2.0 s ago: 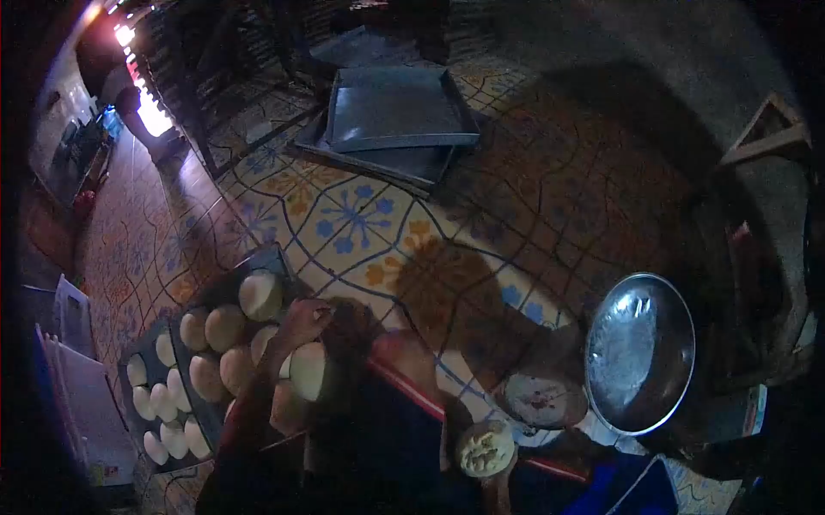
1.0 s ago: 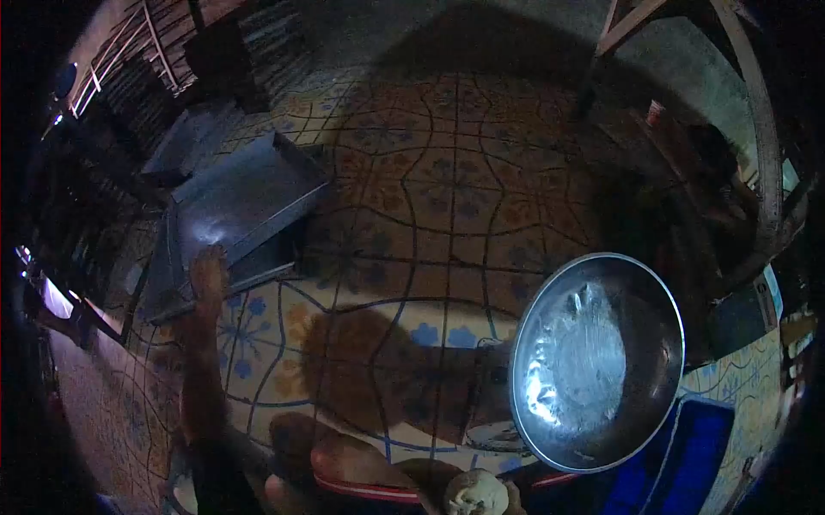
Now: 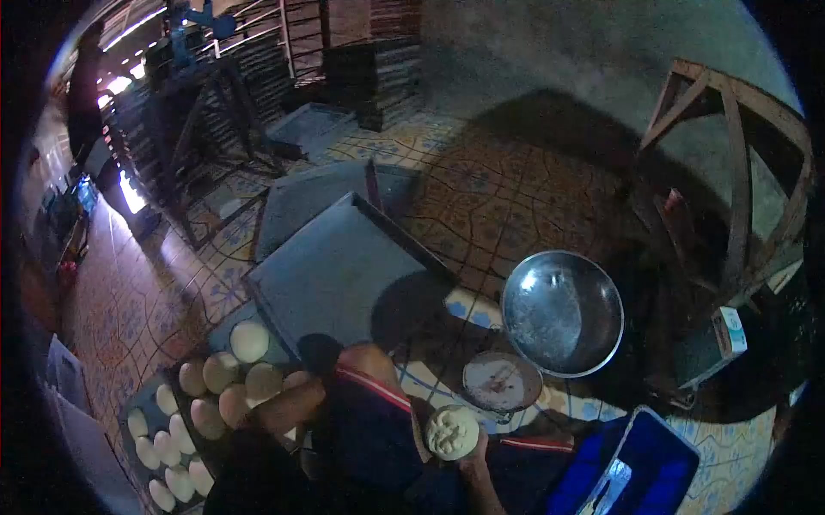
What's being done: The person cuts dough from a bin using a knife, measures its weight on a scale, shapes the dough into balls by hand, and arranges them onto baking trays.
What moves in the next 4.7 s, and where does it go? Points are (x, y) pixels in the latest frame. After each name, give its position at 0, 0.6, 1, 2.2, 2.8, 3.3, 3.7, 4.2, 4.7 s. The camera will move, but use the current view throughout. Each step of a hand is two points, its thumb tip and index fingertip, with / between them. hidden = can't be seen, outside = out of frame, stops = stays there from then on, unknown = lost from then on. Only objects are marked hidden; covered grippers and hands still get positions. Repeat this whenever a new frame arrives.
rectangular metal baking tray: (348, 283) (383, 292) (383, 292) (363, 279) (357, 284) (351, 295) (355, 294) (355, 294) (375, 290)
round dough ball: (452, 433) (455, 433) (448, 435) (433, 309) (349, 354) stops
left hand: (358, 369)/(361, 360) (373, 374)/(376, 364) (401, 360)/(404, 352) (311, 342)/(302, 336) (295, 317)/(279, 305) (312, 346)/(303, 332) (321, 383)/(313, 370) (359, 280)/(361, 274) (315, 224)/(304, 223)
right hand: (477, 421)/(454, 413) (481, 422)/(456, 411) (471, 424)/(447, 415) (461, 288)/(441, 277) (422, 351)/(428, 344) (379, 389)/(377, 385) (452, 403)/(450, 400) (440, 383)/(440, 380) (410, 367)/(424, 358)

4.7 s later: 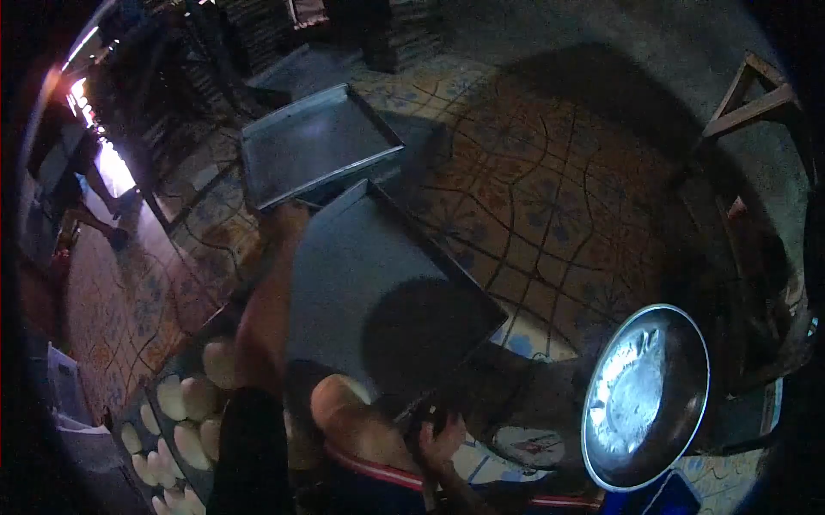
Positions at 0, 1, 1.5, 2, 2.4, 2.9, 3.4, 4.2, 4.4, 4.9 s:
rectangular metal baking tray: (380, 303) (385, 309) (376, 312) (356, 308) (362, 320) stops
left hand: (300, 202)/(286, 201) (379, 197)/(372, 195) (352, 224)/(333, 205) (307, 379)/(302, 359) outside (484, 510)/(487, 504) (491, 494)/(495, 485) (563, 432)/(559, 403) (599, 411)/(562, 364) (594, 391)/(598, 359)
right hand: (426, 421)/(445, 404) (420, 418)/(438, 403) (419, 418)/(439, 399) (407, 424)/(427, 402) (469, 511)/(465, 496) (655, 511)/(651, 498) outside (630, 470)/(643, 434) (624, 464)/(633, 429) (582, 423)/(592, 374)

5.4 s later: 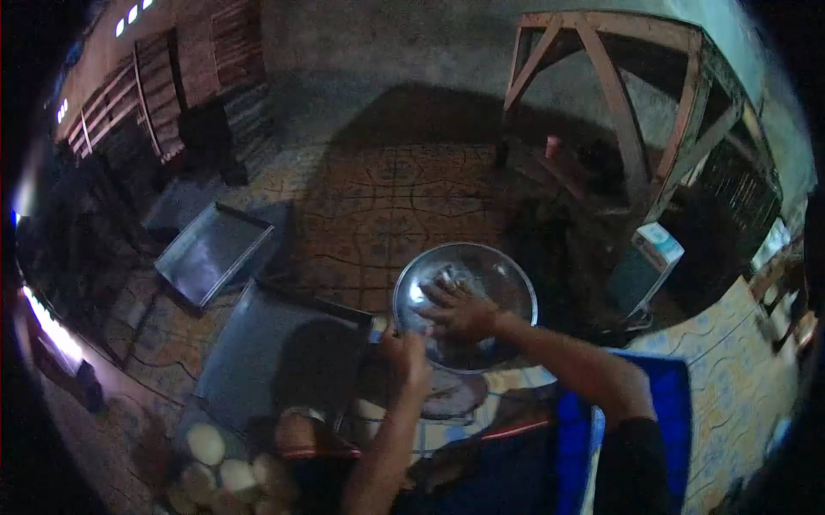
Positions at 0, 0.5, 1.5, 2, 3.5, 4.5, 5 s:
long knife: (625, 465) (625, 465) (625, 465) (625, 443) (692, 435) (701, 435) (653, 451)
large mass of dough: (597, 496) (597, 496) (597, 496) (597, 496) (608, 503) (637, 486) (606, 487)
left hand: (411, 329)/(414, 319) (408, 321)/(410, 307) (510, 490)/(488, 438) (552, 429)/(558, 408) (593, 514)/(596, 511) (621, 471)/(643, 450) (611, 488)/(619, 475)
right hand: (435, 333)/(417, 307) (445, 352)/(420, 325) (469, 453)/(475, 403) (625, 457)/(635, 446) (676, 471)/(686, 457) (680, 475)/(694, 458) (646, 485)/(652, 467)

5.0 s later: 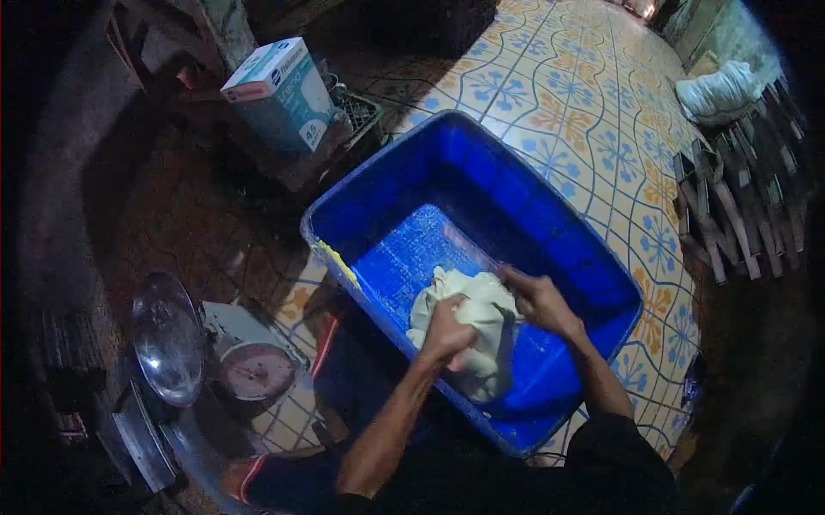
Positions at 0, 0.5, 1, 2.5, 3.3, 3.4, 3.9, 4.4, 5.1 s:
long knife: (480, 255) (415, 372) (325, 358) (422, 293) (430, 294) (439, 286) (466, 245) (527, 220) (422, 301)
cut chunk of dough: hidden (378, 290) (94, 309) (166, 349) stops
left hand: (471, 325)/(472, 300) (381, 329)/(359, 259) (98, 345)/(74, 306) (466, 340)/(464, 322) (151, 351)/(150, 340) (156, 374)/(154, 368) (417, 332)/(412, 310) (514, 331)/(510, 325) (193, 343)/(172, 307)
right hand: (517, 292)/(501, 268) (454, 392)/(442, 366) (415, 365)/(409, 335) (489, 308)/(477, 286) (483, 310)/(477, 286) (493, 307)/(483, 284) (509, 278)/(504, 254) (548, 261)/(548, 240) (481, 323)/(472, 301)

